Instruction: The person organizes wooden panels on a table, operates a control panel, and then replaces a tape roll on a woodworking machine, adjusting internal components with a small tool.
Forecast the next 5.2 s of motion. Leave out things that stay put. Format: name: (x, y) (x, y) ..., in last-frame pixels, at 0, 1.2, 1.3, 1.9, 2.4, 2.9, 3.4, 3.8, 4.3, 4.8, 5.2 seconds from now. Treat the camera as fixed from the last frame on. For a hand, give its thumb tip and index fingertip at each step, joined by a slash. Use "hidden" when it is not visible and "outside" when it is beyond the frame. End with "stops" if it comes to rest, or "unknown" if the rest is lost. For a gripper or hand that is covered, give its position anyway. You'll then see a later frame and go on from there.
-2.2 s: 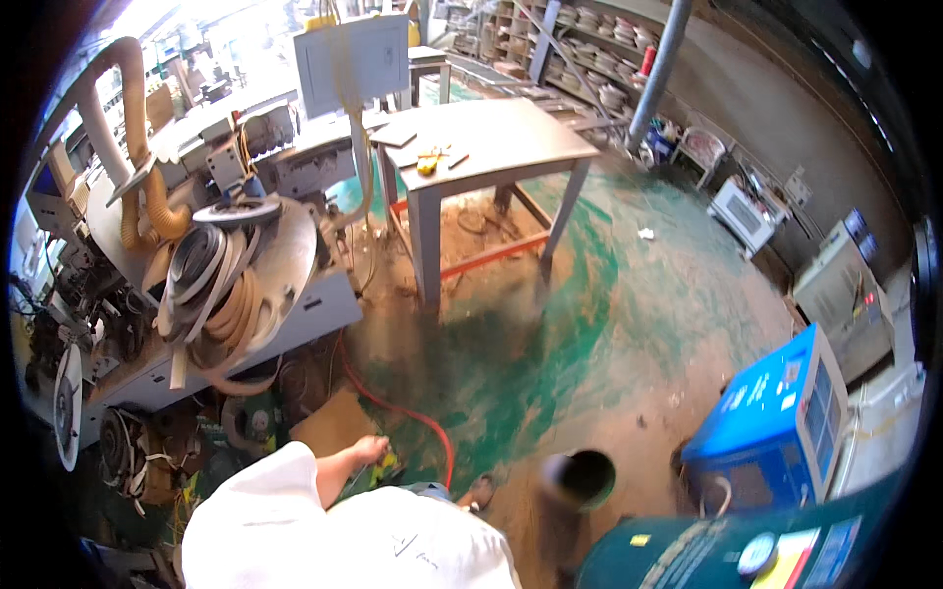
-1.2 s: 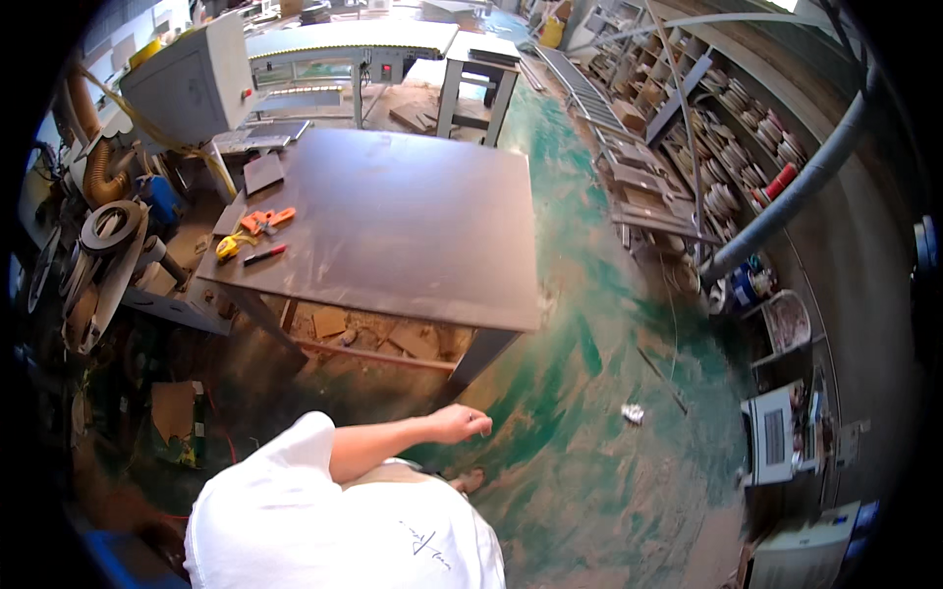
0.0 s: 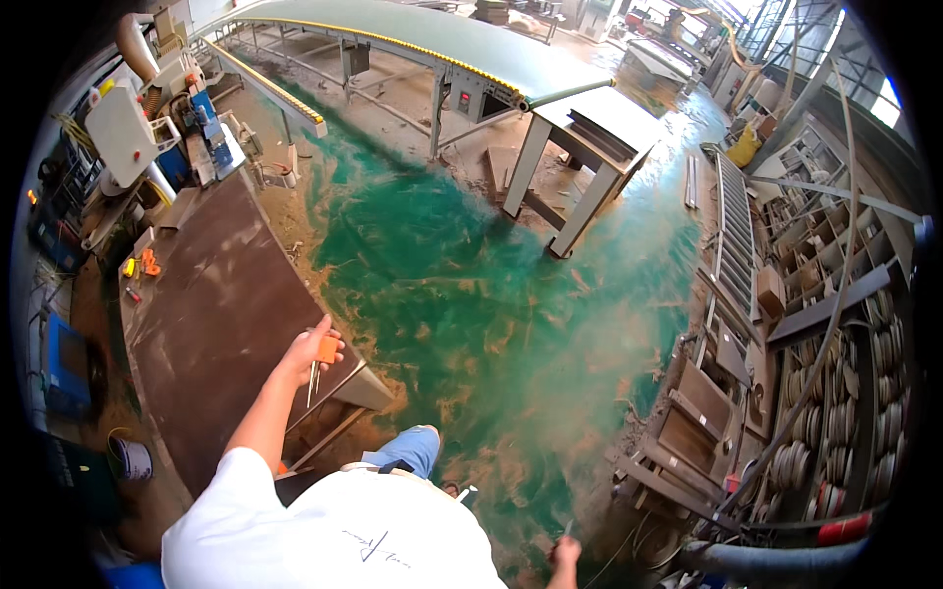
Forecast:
hex key set in orange holder: (323, 358) (586, 125) (597, 117) stops
red-handled screwdriver: (564, 536) (583, 216) (591, 185) (554, 100) (523, 89) (520, 93) (520, 97) (519, 100) (521, 97) stops
left hand: (327, 316)/(336, 336) (600, 115)/(599, 111) (604, 125)/(605, 120) (543, 112)/(545, 113) (495, 78)/(495, 79) (480, 70)/(480, 70) (481, 71)/(481, 71) (481, 72)/(481, 71) (484, 67)/(483, 66) stops
right hand: (564, 535)/(557, 541) (583, 213)/(580, 219) (591, 183)/(590, 189) (554, 96)/(555, 103) (525, 87)/(525, 92) (521, 91)/(522, 96) (520, 96)/(518, 98) (517, 97)/(521, 102) (520, 94)/(522, 100) (521, 98)/(526, 99) (520, 92)/(522, 92)

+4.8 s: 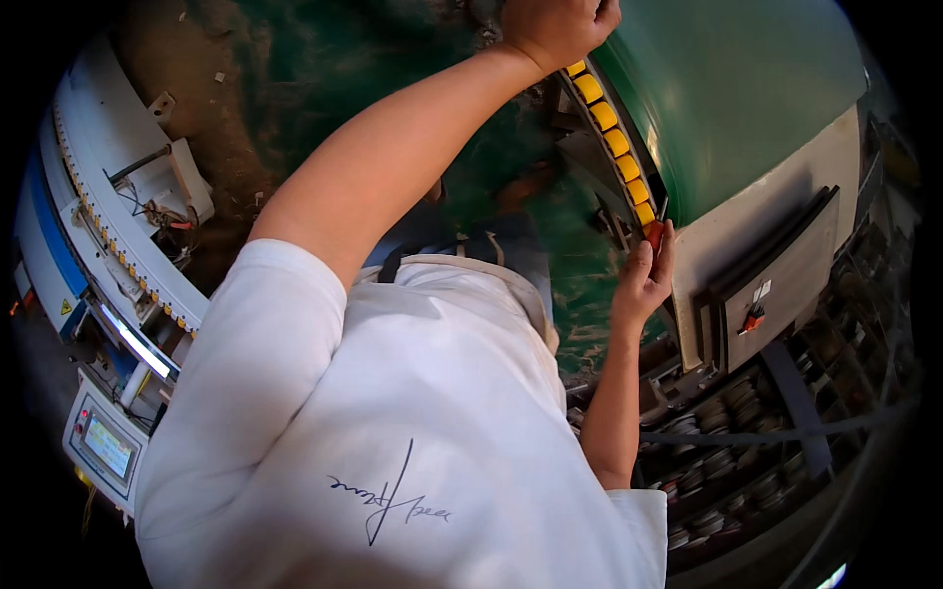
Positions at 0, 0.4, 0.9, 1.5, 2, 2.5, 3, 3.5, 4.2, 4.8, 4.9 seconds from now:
red-handled screwdriver: (656, 233) (664, 229) (650, 180) (681, 127) (686, 120) (691, 111) (687, 108) (681, 108) (696, 105) (654, 114) (663, 110)
green conveyor belt: (722, 81) (722, 81) (722, 81) (727, 33) (726, 51) (722, 55) (709, 56) (711, 61) (718, 49) (726, 60) (726, 56)
left hand: outside outside outside outside (614, 3)/outside (609, 9)/(615, 3) (604, 10)/(610, 2) (604, 8)/(609, 3) stops
right hand: (646, 241)/(665, 221) (657, 230)/(672, 208) (642, 174)/(656, 158) (674, 118)/(682, 121) (688, 125)/(694, 119) (696, 118)/(699, 114) (695, 120)/(694, 114) (693, 117)/(693, 119) (703, 115)/(703, 108) (653, 128)/(664, 127) (664, 119)/(673, 115)

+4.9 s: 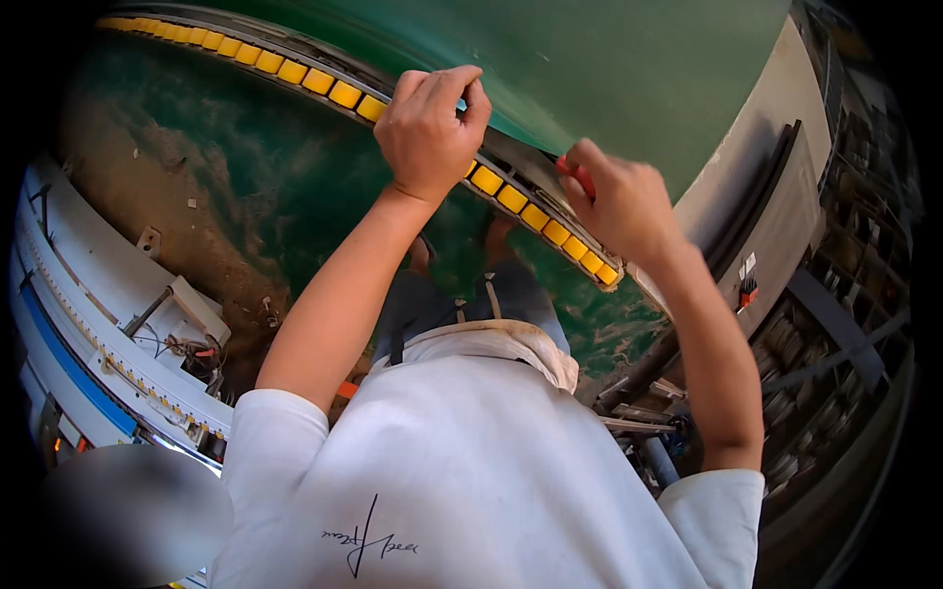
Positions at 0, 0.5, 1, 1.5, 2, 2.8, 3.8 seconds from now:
red-handled screwdriver: (569, 168) (569, 135) (570, 129) (572, 126) stops
green conveyor belt: (619, 74) (608, 47) (606, 50) (620, 46) (607, 43) (611, 53) (615, 55)
left hand: (471, 81)/(477, 73) (474, 82)/(478, 75) (472, 84)/(477, 74) (468, 86)/(472, 75) (468, 85)/(468, 73) (453, 67)/(448, 59) (449, 69)/(444, 59)
right hand: (572, 178)/(581, 169) (578, 142)/(585, 130) (579, 134)/(587, 123) (580, 133)/(591, 122) (580, 122)/(592, 112) stops

